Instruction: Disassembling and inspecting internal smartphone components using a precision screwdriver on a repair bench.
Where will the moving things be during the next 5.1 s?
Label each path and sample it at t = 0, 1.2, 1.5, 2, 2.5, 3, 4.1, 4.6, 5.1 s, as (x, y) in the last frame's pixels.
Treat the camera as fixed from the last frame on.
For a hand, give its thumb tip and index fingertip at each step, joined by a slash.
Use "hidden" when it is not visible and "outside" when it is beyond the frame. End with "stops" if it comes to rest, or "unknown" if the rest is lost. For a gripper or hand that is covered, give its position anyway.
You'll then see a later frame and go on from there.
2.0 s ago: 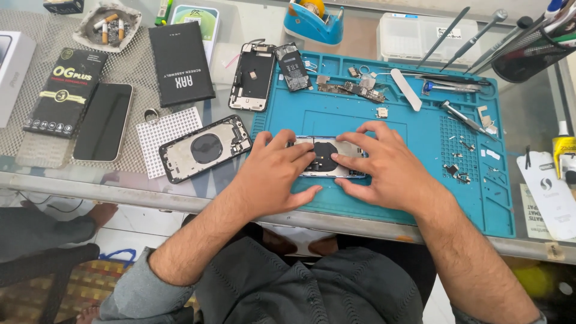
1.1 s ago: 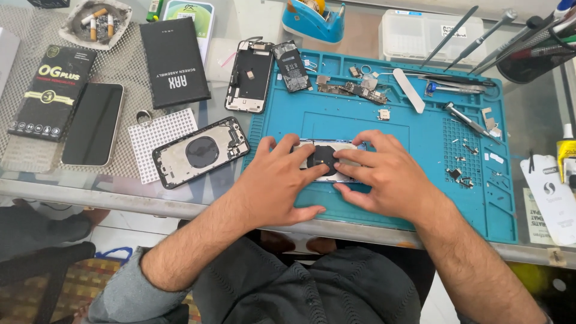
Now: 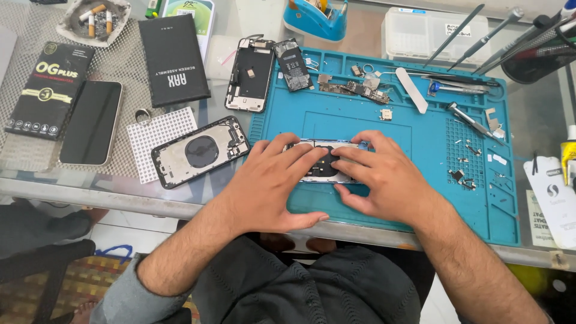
black phone housing: (201, 151) (201, 151) (201, 151) (201, 151) (201, 152) (250, 144) (358, 116) (352, 123) (346, 139)
left hand: (322, 217)/(321, 155) (325, 209)/(313, 157) (324, 208)/(310, 159) (218, 175)/(192, 104) (195, 183)/(179, 132) (239, 180)/(228, 116) (342, 155)/(338, 72) (326, 107)/(332, 91) (326, 117)/(338, 124)
right hand: (339, 184)/(333, 166) (338, 184)/(333, 161) (338, 185)/(332, 160) (346, 175)/(349, 132) (339, 174)/(348, 133) (358, 155)/(359, 124) (421, 121)/(400, 104) (418, 121)/(397, 106) (410, 123)/(388, 109)

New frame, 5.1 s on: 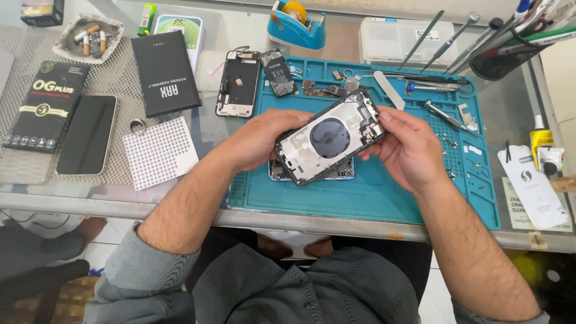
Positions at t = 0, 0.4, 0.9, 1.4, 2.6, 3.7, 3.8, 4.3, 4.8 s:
black phone housing: (329, 137) (291, 79) (277, 73) (281, 77) (267, 75) (264, 75) (264, 75) (265, 85) (282, 97)
blue phone housing: (313, 171) (313, 171) (314, 157) (325, 161) (332, 154) (334, 145) (329, 145) (305, 145) (303, 148)
left hand: (309, 116)/(320, 123) (259, 76)/(277, 71) (239, 74)/(254, 51) (245, 74)/(264, 51) (228, 67)/(246, 56) (226, 73)/(236, 44) (227, 71)/(237, 43) (207, 61)/(245, 40) (226, 68)/(268, 54)
right hand: (386, 119)/(366, 108) (334, 184)/(337, 128) (348, 177)/(321, 132) (358, 142)/(317, 134) (314, 178)/(362, 123) (347, 170)/(335, 112) (340, 173)/(330, 110) (318, 168)/(319, 123) (317, 162)/(322, 145)

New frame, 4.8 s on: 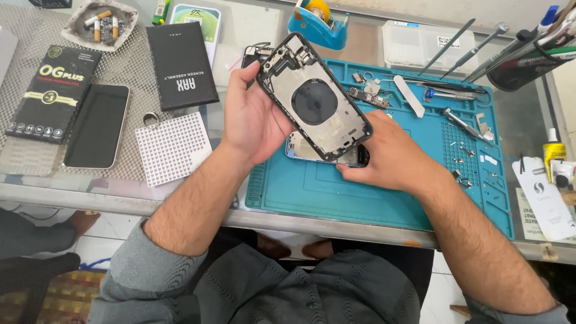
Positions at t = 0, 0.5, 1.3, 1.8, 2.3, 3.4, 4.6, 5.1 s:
black phone housing: (314, 98) (339, 121) (358, 175) (359, 169) stops
blue phone housing: (326, 151) (333, 137) stops
blue-capped precision screwdriver: (451, 96) (451, 96) (451, 96) (450, 98) (491, 128) (381, 172) (374, 173) (379, 171)
left hand: (258, 65)/(301, 53) (286, 93)/(320, 70) (338, 163)/(359, 160) (338, 159)/(357, 156) (342, 160)/(363, 158) (337, 172)/(373, 159) (336, 173)/(371, 156) (335, 177)/(369, 159)
right hand: (339, 166)/(346, 149) (342, 188)/(379, 109) (384, 211)/(379, 148) (453, 101)/(448, 96) (471, 136)/(495, 111) (366, 178)/(394, 160) (368, 175)/(376, 161) (378, 175)/(385, 156)

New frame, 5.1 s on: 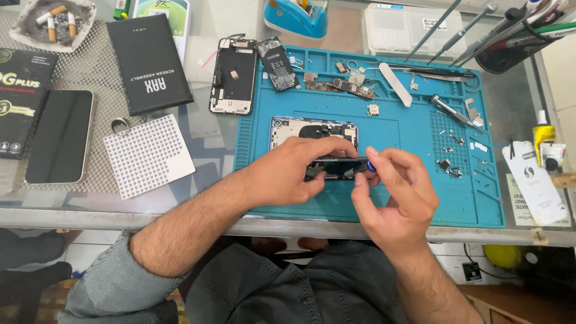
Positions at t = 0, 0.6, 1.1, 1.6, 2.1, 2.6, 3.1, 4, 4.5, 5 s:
blue-capped precision screwdriver: (364, 169) (366, 173) (368, 171) (372, 172) (372, 177) (391, 182) (396, 177) (353, 168) stops
right hand: (364, 172)/(369, 153) (372, 175)/(371, 158) (374, 173)/(373, 153) (371, 181)/(372, 158) (354, 185)/(381, 162) (371, 187)/(373, 176) (376, 185)/(376, 175) (341, 179)/(371, 151) (340, 176)/(366, 149) (345, 170)/(362, 150)

